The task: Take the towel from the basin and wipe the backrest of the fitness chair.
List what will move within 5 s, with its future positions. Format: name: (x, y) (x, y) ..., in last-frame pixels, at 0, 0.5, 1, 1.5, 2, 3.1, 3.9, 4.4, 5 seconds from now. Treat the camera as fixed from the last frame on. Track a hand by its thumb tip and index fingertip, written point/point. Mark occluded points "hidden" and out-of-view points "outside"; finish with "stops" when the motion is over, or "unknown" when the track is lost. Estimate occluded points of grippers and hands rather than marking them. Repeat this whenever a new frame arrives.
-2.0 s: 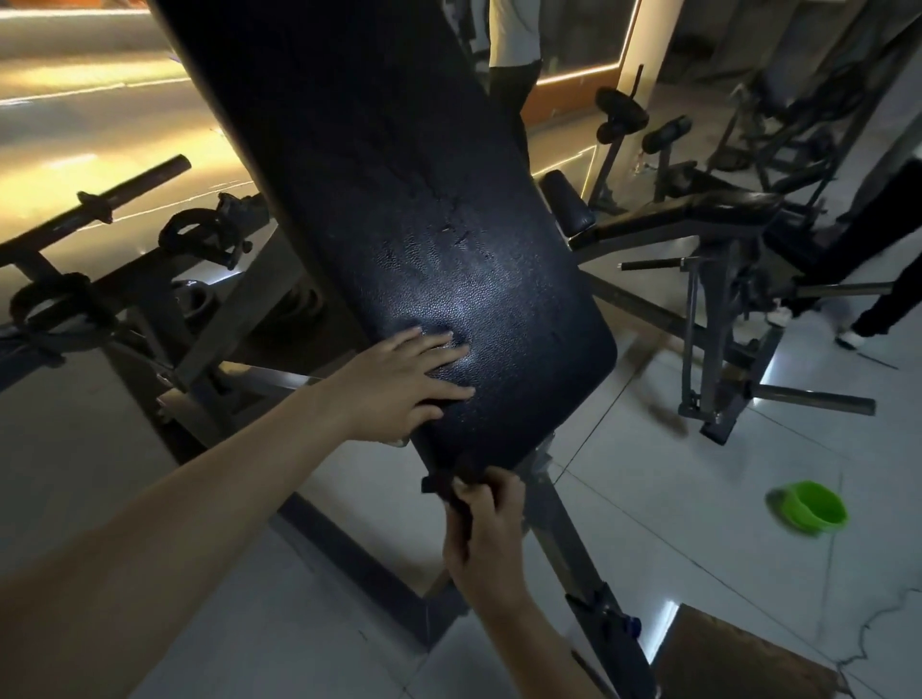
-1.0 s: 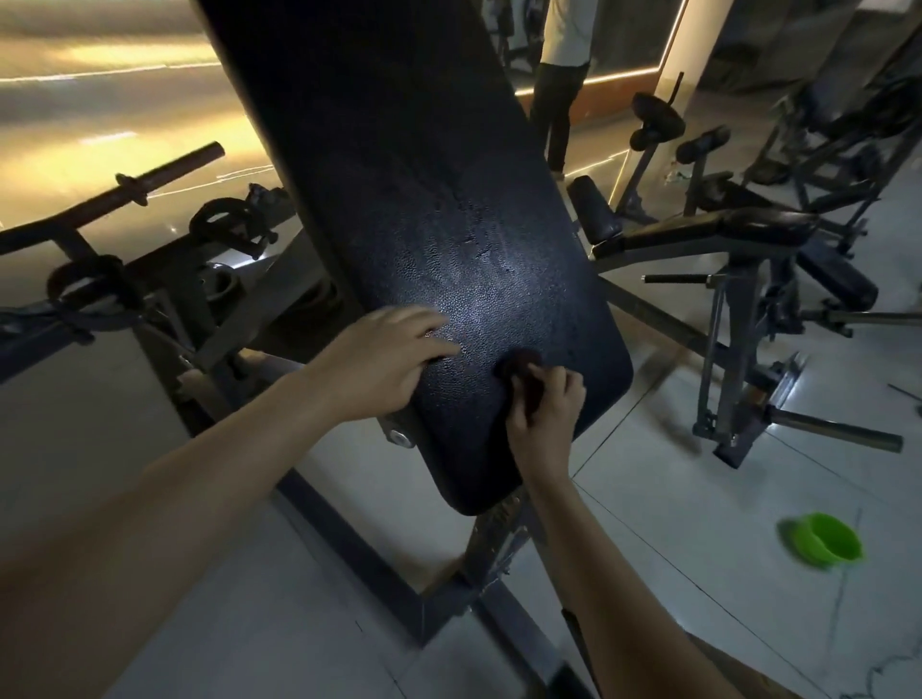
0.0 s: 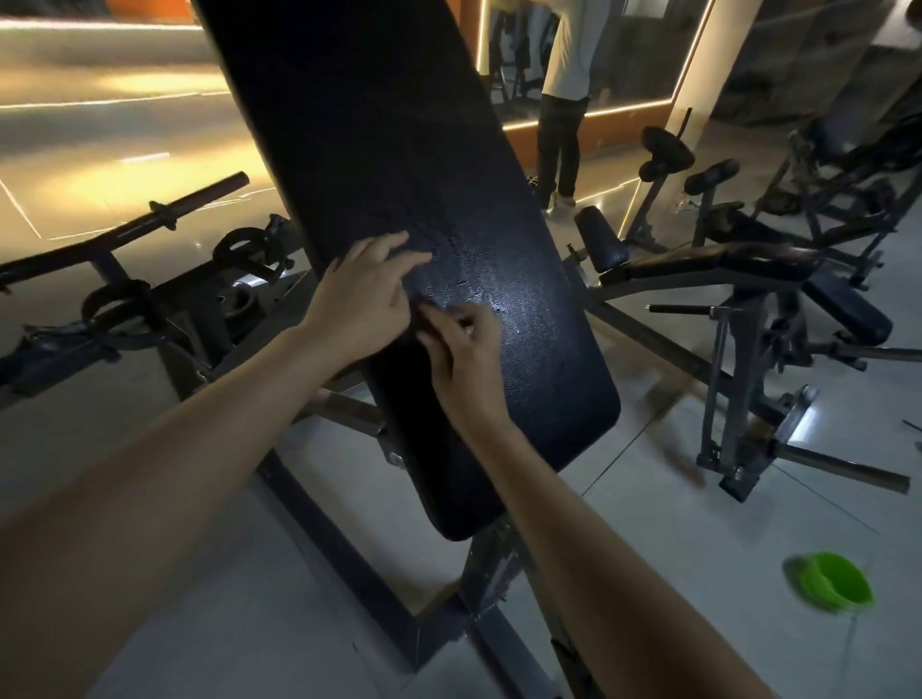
small dark brown towel: (439, 320) (372, 407) (408, 523) (464, 443) (583, 382) (565, 355) (399, 438) (381, 432) (433, 525)
left hand: (392, 282)/(425, 249) (361, 288)/(393, 251) (423, 314)/(449, 286) (439, 363)/(464, 346) (446, 367)/(475, 341) (438, 354)/(465, 337) (428, 289)/(451, 274) (420, 331)/(428, 317) (438, 460)/(452, 409)
right hand: (429, 331)/(428, 305) (392, 410)/(373, 393) (431, 524)/(404, 518) (479, 457)/(468, 434) (578, 389)/(584, 366) (562, 365)/(570, 343) (416, 438)/(400, 418) (405, 432)/(379, 424) (458, 537)/(428, 519)

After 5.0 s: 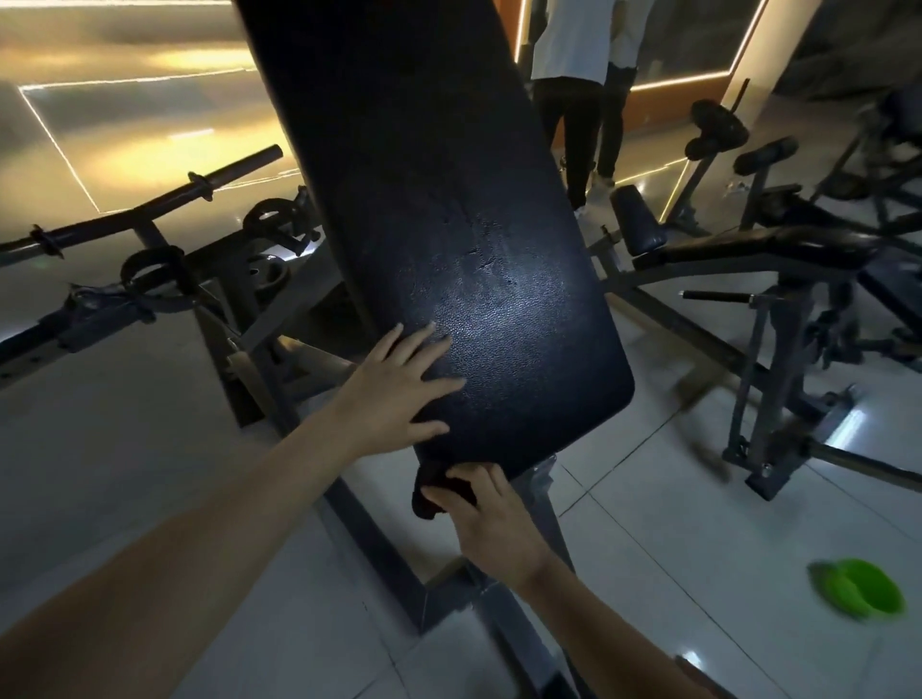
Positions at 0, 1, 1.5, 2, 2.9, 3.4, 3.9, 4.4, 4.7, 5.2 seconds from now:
small dark brown towel: (435, 489) (624, 366) (431, 287) (505, 225) (471, 216) (395, 203) (542, 171) (340, 215) (409, 172) (495, 124)
left hand: (443, 425)/(460, 377) (489, 415)/(517, 365) (502, 402)/(502, 386) (454, 430)/(457, 369) (382, 163)/(396, 126) (354, 136)/(384, 127) (334, 136)/(347, 88) (340, 130)/(358, 98) (353, 126)/(367, 78) (351, 107)/(363, 73)
right hand: (460, 502)/(430, 482) (621, 381)/(636, 370) (445, 297)/(439, 276) (508, 247)/(517, 221) (483, 237)/(482, 206) (397, 224)/(395, 191) (538, 186)/(556, 166) (339, 220)/(334, 187) (428, 189)/(415, 149) (495, 127)/(502, 107)

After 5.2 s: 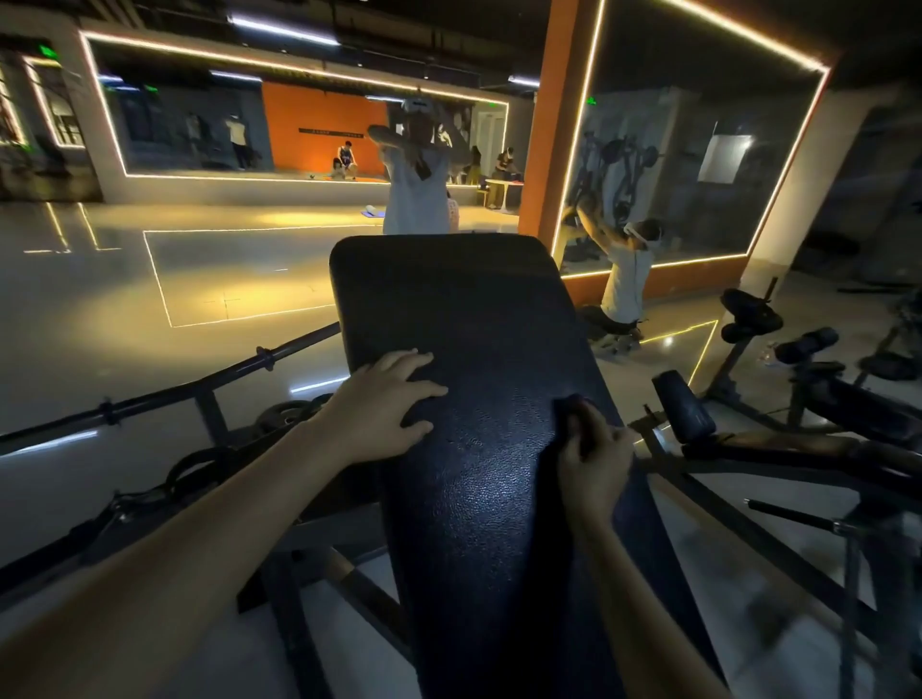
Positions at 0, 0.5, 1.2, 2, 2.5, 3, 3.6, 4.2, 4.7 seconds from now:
small dark brown towel: (573, 418) (468, 421) (413, 455) (531, 354) (477, 349) (415, 343) (456, 360) (510, 339) (408, 390)
left hand: (435, 418)/(450, 380) (436, 385)/(454, 362) (444, 382)/(453, 364) (461, 506)/(480, 467) unknown
right hand: (575, 423)/(581, 400) (484, 434)/(480, 402) (417, 447)/(411, 432) (536, 356)/(542, 335) unknown

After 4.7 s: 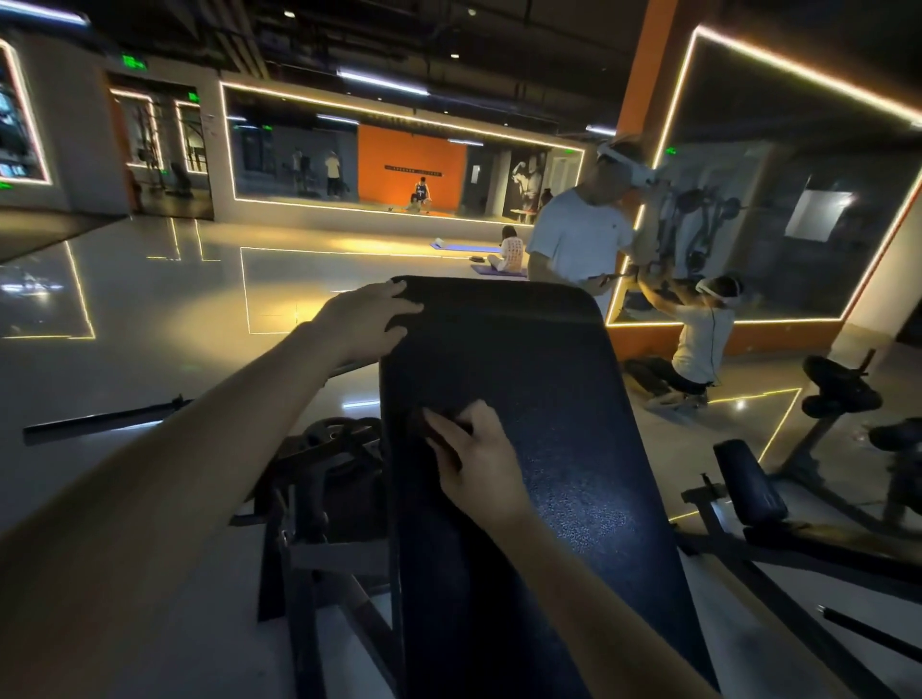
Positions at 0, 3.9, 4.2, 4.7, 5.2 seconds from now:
small dark brown towel: (429, 429) (378, 420) (390, 496) (382, 561) (391, 692)
right hand: (435, 438)/(430, 407) (388, 428)/(373, 411) (394, 506)/(378, 491) (401, 561)/(380, 541) outside/(384, 690)

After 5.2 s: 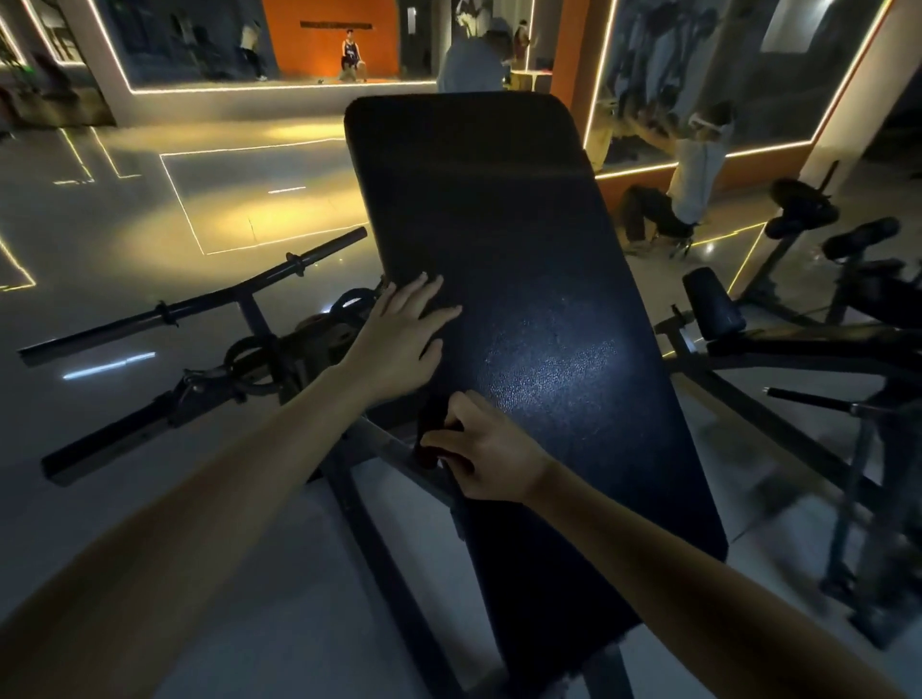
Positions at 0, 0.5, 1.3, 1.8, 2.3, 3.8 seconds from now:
small dark brown towel: (432, 440) (460, 549) (487, 635) (489, 642) (495, 661) (525, 376)
left hand: (439, 335)/(455, 298) (452, 394)/(469, 357) (457, 396)/(476, 355) (460, 427)/(477, 376) (476, 481)/(493, 428) (510, 452)/(481, 363)
right hand: (444, 446)/(426, 442) (480, 557)/(453, 551) (511, 662)/(482, 643) (515, 669)/(489, 647) (519, 692)/(496, 668) (534, 392)/(531, 366)

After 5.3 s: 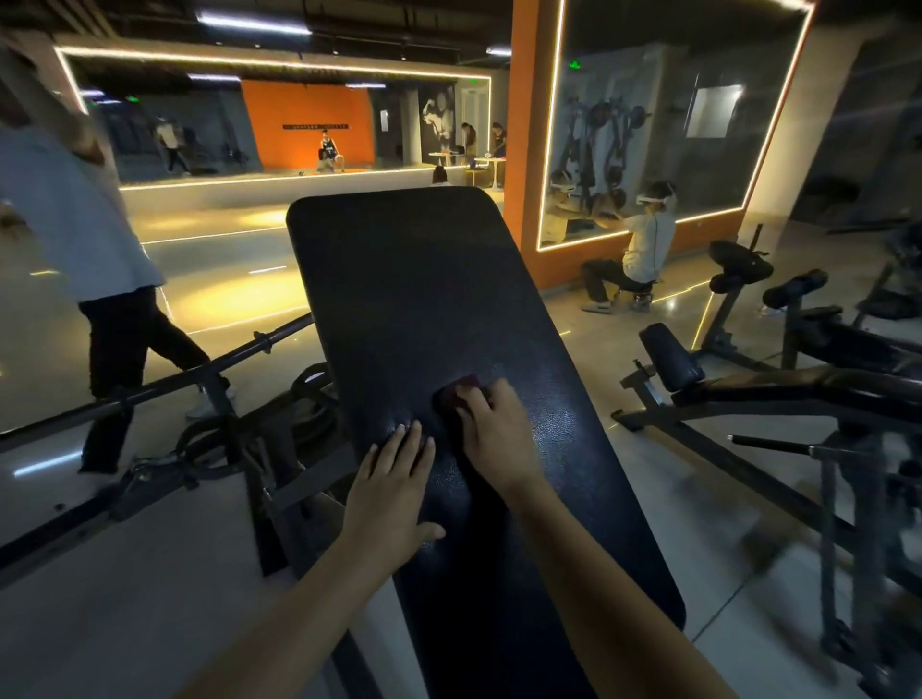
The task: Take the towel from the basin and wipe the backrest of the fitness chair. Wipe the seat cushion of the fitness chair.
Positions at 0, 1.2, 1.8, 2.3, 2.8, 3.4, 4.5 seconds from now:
small dark brown towel: (457, 399) (486, 568) (578, 637) outside outside outside outside
left hand: (451, 511)/(432, 421) (455, 542)/(453, 481) (520, 603)/(521, 595) outside/(761, 686) outside outside outside
right hand: (468, 406)/(466, 392) (474, 578)/(475, 554) (569, 658)/(569, 617) outside outside outside outside

